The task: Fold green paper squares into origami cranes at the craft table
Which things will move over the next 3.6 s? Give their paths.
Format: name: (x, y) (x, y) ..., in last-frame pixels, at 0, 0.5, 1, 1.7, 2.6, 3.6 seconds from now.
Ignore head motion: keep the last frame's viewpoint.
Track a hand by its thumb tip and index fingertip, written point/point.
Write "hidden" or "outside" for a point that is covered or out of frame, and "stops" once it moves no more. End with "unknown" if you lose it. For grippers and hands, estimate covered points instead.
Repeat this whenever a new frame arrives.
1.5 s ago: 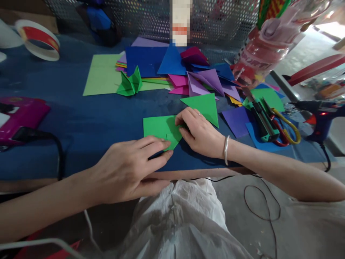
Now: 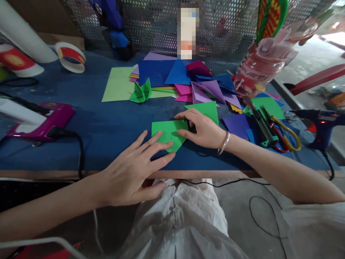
green paper, partly folded: (170, 135) (178, 138) (176, 134) (174, 139) (172, 137) (173, 135)
left hand: (161, 179)/(174, 159) (166, 161)/(168, 148) (158, 147)/(168, 146) (165, 167)/(168, 160) (158, 169)/(167, 156) (159, 173)/(172, 155)
right hand: (178, 132)/(175, 119) (197, 137)/(185, 140) (189, 138)/(179, 140) (183, 154)/(184, 155) (175, 141)/(180, 142) (174, 142)/(178, 136)

